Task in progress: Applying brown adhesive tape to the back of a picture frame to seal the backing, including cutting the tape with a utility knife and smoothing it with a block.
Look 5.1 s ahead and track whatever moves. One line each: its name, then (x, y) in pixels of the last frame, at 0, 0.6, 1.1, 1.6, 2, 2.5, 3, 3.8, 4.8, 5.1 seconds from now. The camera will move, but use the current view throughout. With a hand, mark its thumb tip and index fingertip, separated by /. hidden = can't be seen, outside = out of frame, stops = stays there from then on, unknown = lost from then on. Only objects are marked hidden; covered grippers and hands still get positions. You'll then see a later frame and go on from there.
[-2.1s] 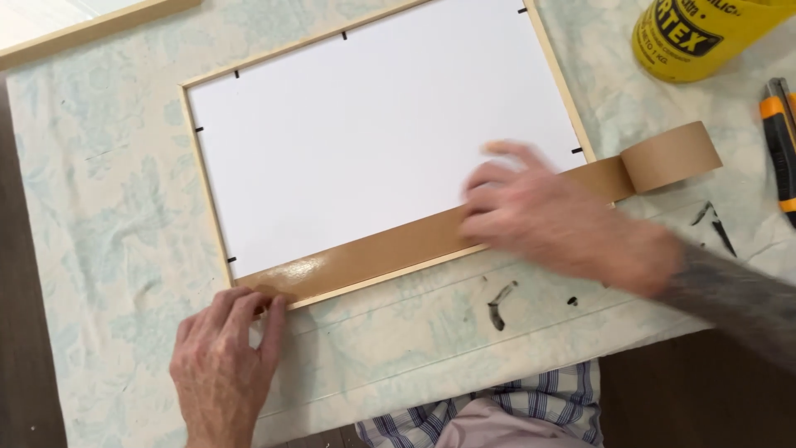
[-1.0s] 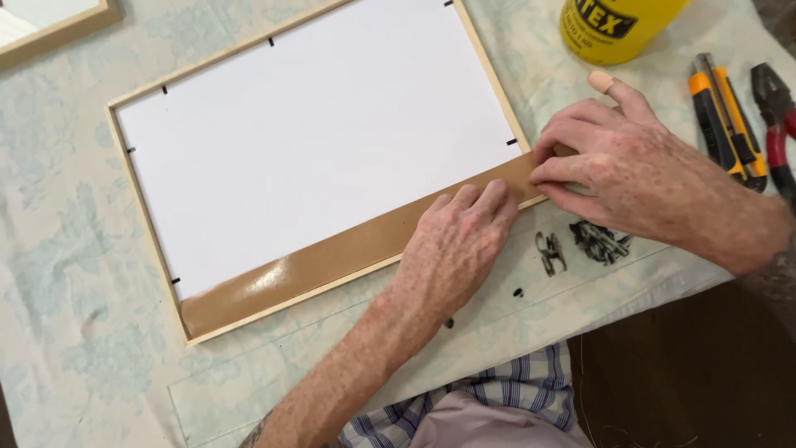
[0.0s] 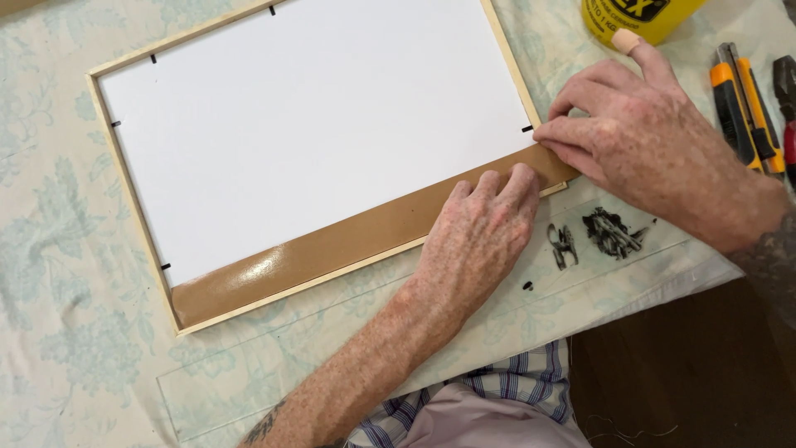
roll of brown paper tape: hidden hidden hidden (641, 127) (653, 134) (657, 193) (662, 182) stops
left hand: (503, 205)/(517, 186) (499, 201)/(517, 186) (500, 207)/(525, 173) (548, 165)/(532, 148) (649, 224)/(621, 201) (672, 323)/(654, 248) (679, 248)/(676, 212) (688, 196)/(673, 180) (719, 221)/(715, 224) (710, 236)/(716, 234)
right hand: (551, 152)/(545, 134) (553, 183)/(556, 160) (546, 144)/(553, 127) (615, 155)/(673, 73) (647, 159)/(653, 81) (683, 175)/(650, 139) (702, 253)/(712, 199) (691, 202)/(681, 185) (735, 229)/(733, 197) (735, 240)/(739, 224)

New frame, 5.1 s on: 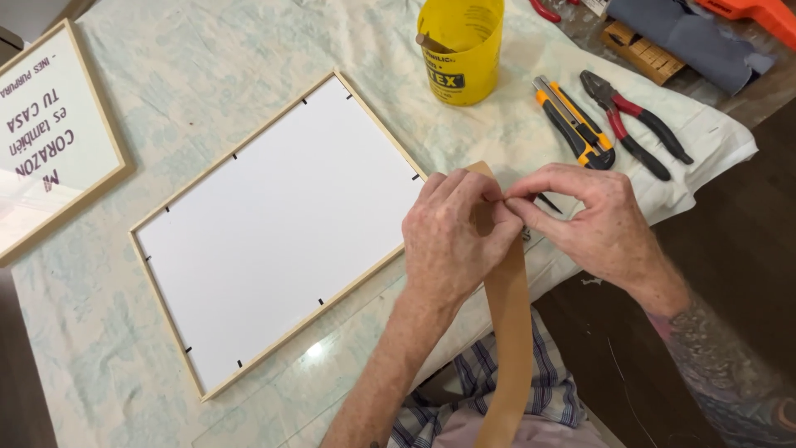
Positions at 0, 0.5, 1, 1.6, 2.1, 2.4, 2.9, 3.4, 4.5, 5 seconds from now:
orange and black utility knife: (573, 123) (573, 123) (573, 123) (602, 145) (594, 179) (604, 193) (613, 188) (598, 170) (583, 159) (589, 158)
left hand: (498, 207)/(492, 204) (494, 209)/(494, 212) (479, 229)/(478, 224) (474, 237)/(470, 229) (468, 216)/(480, 223) (461, 208)/(470, 223) (458, 209)/(467, 218) (464, 211)/(477, 209) (497, 224)/(499, 202) (501, 224)/(505, 208)
right hand: (508, 205)/(505, 194) (512, 205)/(505, 191) (574, 152)/(594, 115) (610, 170)/(595, 115) (605, 197)/(591, 183) (619, 206)/(593, 190) (627, 211)/(604, 169) (608, 184)/(586, 143) (587, 165)/(562, 136) (589, 163)/(570, 136)

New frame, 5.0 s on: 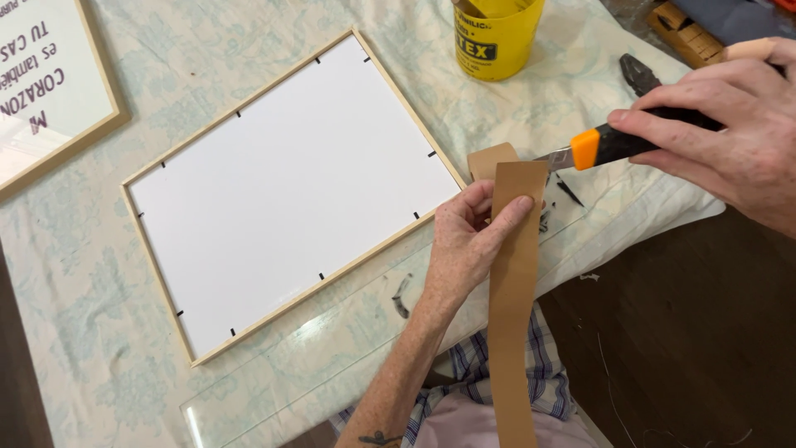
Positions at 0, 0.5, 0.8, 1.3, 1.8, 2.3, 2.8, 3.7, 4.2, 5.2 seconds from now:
roll of brown paper tape: (491, 162) (491, 162) (491, 162) (491, 162) (491, 162) (491, 162) (491, 162) (496, 170) (458, 113) (460, 106)
orange and black utility knife: (628, 139) (622, 145) (620, 148) (626, 156) (628, 174) (603, 159) (666, 116) (522, 125) (456, 79) (591, 133)
strip of brown paper tape: hidden hidden hidden hidden hidden hidden (510, 300) (481, 247) (451, 305) (334, 362)
left hand: (526, 203)/(530, 186) (527, 207)/(533, 191) (526, 209)/(534, 202) (526, 219)/(537, 201) (525, 220)/(539, 194) (529, 206)/(537, 189) (530, 205)/(498, 230) (432, 176)/(448, 171) (438, 268)/(446, 240) (217, 394)/(190, 392)
right hand: (628, 144)/(614, 111) (627, 150)/(606, 116) (625, 155)/(601, 121) (639, 171)/(603, 128) (631, 188)/(608, 148) (601, 179)/(591, 135) (662, 138)/(664, 77) (512, 165)/(494, 129) (460, 95)/(477, 85) (450, 366)/(412, 293)

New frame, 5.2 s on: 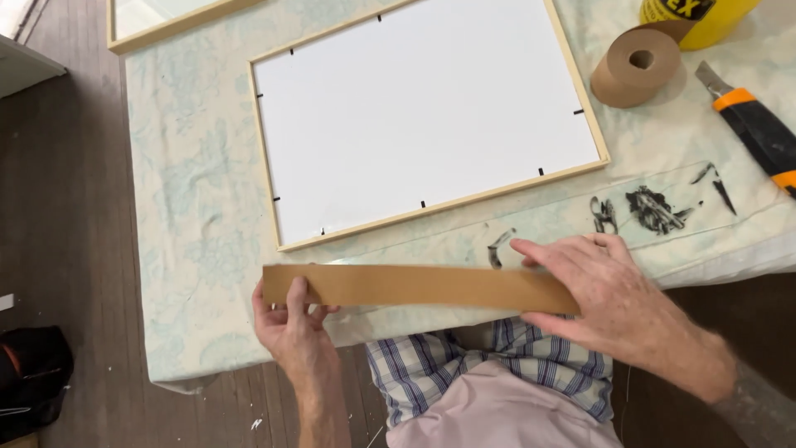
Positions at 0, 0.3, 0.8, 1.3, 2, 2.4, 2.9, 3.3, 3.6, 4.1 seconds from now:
roll of brown paper tape: (636, 67) (636, 67) (636, 67) (636, 67) (636, 67) (636, 67) (634, 43) (639, 34) (627, 18) outside
strip of brown paper tape: (420, 286) (434, 268) (541, 240) (501, 236) (460, 249) (478, 248) stops
yellow plastic container: (696, 17) (696, 17) (696, 17) (696, 17) (696, 17) (696, 17) (696, 17) outside (773, 27) (747, 66)
left hand: (301, 280)/(272, 271) (319, 288)/(273, 273) (619, 157)/(588, 55) (448, 170)/(436, 114) (324, 287)/(294, 282) (656, 136)/(625, 19) (654, 69)/(626, 19) (643, 68)/(632, 13) (635, 55)/outside (741, 153)/outside
right hand: (528, 328)/(516, 246) (553, 278)/(532, 231) (760, 0)/outside (633, 234)/(610, 183) (630, 244)/(601, 212) outside outside outside outside (788, 116)/(785, 70)

